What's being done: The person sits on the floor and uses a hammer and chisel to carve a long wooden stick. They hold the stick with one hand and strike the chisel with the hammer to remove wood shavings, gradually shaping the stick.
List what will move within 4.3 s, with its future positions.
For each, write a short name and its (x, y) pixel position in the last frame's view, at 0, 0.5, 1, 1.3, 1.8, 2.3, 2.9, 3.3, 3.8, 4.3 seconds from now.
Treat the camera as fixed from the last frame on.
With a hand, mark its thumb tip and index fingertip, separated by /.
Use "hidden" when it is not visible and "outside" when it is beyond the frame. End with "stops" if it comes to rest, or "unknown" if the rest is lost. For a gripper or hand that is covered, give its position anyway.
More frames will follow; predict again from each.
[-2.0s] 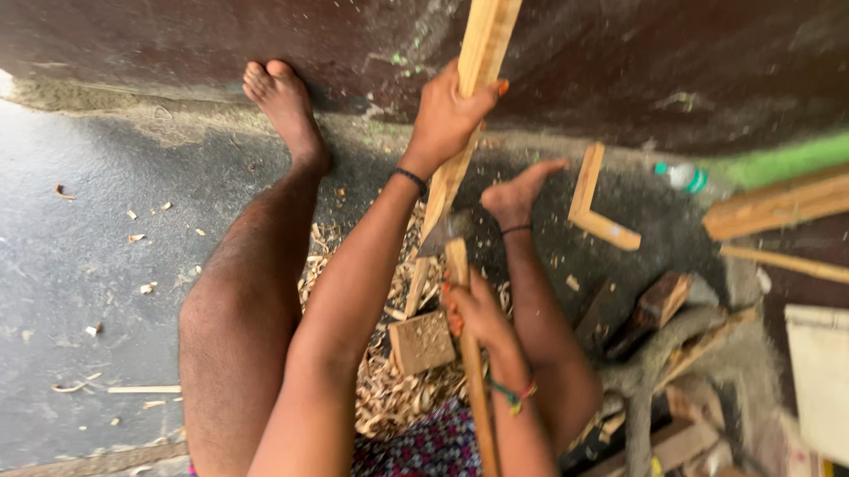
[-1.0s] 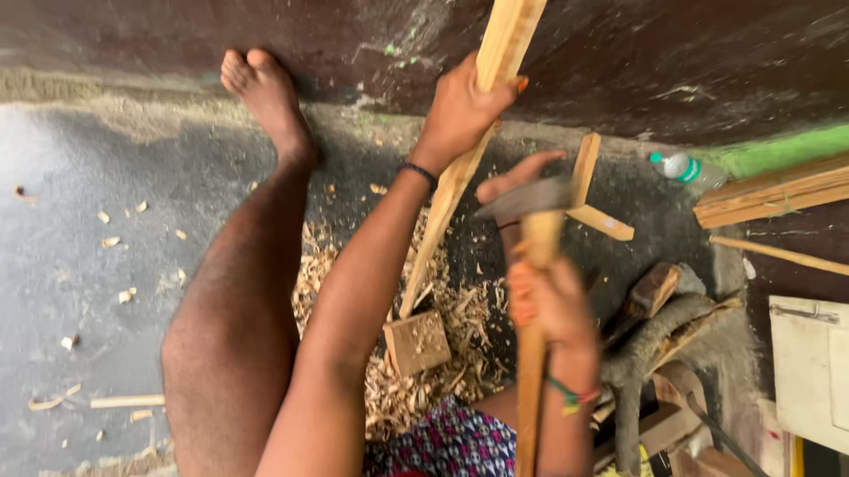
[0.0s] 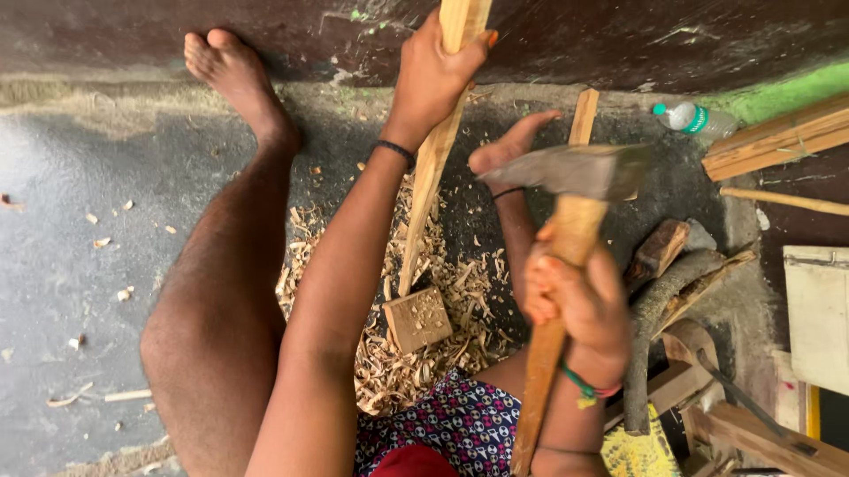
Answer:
wooden-handled adze hammer: (560, 285) (503, 297) (461, 318) (535, 291) (447, 340) (592, 290) (562, 289) (462, 321) (573, 267) (493, 317)
left hand: (488, 39)/(472, 23) (492, 41)/(470, 23) (499, 52)/(480, 38) (484, 40)/(468, 33) (485, 49)/(475, 38) (484, 42)/(475, 46) (486, 44)/(479, 37) (498, 52)/(486, 47) (486, 40)/(480, 47) (495, 44)/(483, 50)
right hand: (544, 261)/(540, 244) (486, 259)/(484, 249) (441, 280)/(439, 278) (513, 258)/(511, 245) (424, 301)/(422, 301) (586, 274)/(579, 252) (550, 262)/(544, 246) (444, 277)/(440, 276) (557, 248)/(549, 228) (473, 277)/(471, 271)

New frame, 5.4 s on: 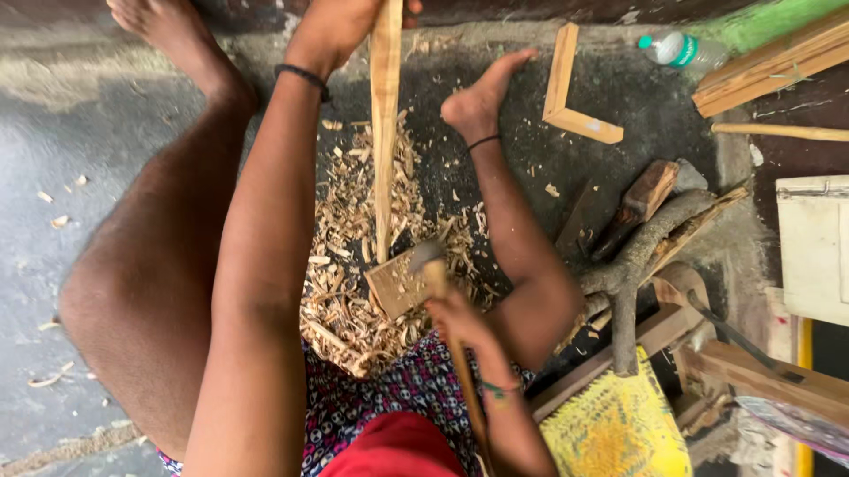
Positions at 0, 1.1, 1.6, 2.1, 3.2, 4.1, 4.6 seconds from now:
long tapered wooden stick: hidden (362, 77) (360, 71) (359, 65) (382, 65) (396, 90) (395, 84)
wooden-handled adze hammer: (452, 338) (442, 325) (448, 328) (440, 315) (441, 298) (518, 235) (596, 209)
right hand: (429, 302)/(427, 294) (419, 295)/(422, 296) (423, 296)/(427, 292) (419, 291)/(425, 275) (423, 288)/(422, 264) (509, 184)/(490, 146) (628, 144)/(600, 97)

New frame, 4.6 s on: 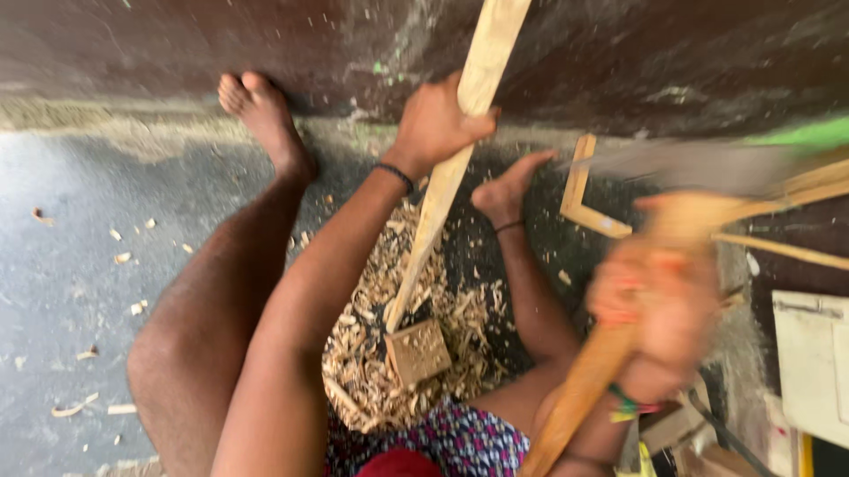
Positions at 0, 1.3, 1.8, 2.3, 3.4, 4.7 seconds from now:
wooden-handled adze hammer: (630, 305) (517, 301) (654, 301) (578, 298) (698, 333) (503, 314)
right hand: (664, 255)/(637, 210) (510, 239)/(496, 228) (644, 244)/(620, 216) (577, 243)/(564, 231) (562, 209)/(547, 200) (499, 239)/(502, 225)

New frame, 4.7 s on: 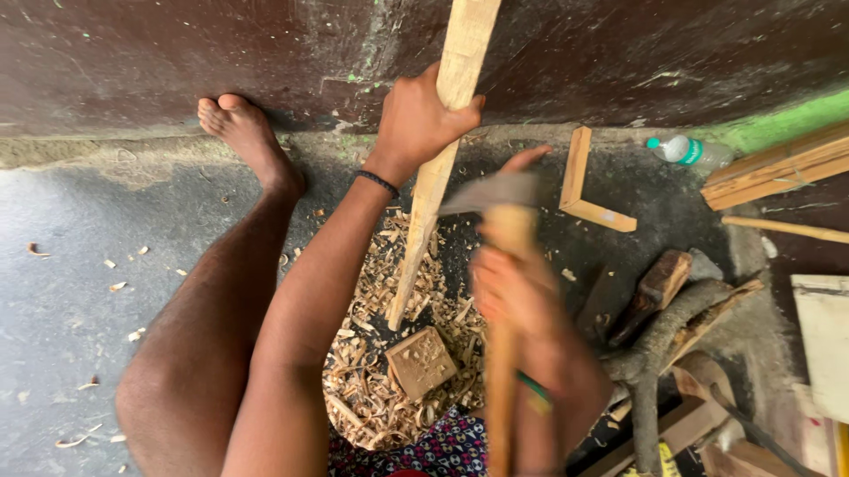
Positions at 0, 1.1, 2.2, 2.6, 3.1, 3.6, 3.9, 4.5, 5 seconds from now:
long tapered wooden stick: (435, 170) (440, 159) (441, 165) (440, 166) (448, 164) (445, 175) (445, 172) (435, 148) (437, 156)
wooden-handled adze hammer: (504, 315) (567, 298) (550, 321) (555, 308) (485, 311) (734, 317) (500, 320) (548, 360) (613, 323)
left hand: (479, 104)/(453, 78) (482, 100)/(455, 75) (482, 102)/(461, 76) (483, 100)/(450, 72) (492, 108)/(471, 81) (488, 112)/(465, 89) (487, 109)/(463, 85) (475, 90)/(449, 67) (478, 89)/(456, 62)
right hand: (494, 240)/(497, 225) (559, 245)/(550, 221) (550, 251)/(538, 244) (538, 246)/(530, 234) (491, 249)/(484, 239) (773, 246)/(740, 254) (490, 271)/(486, 275) (531, 310)/(525, 299) (628, 289)/(608, 252)

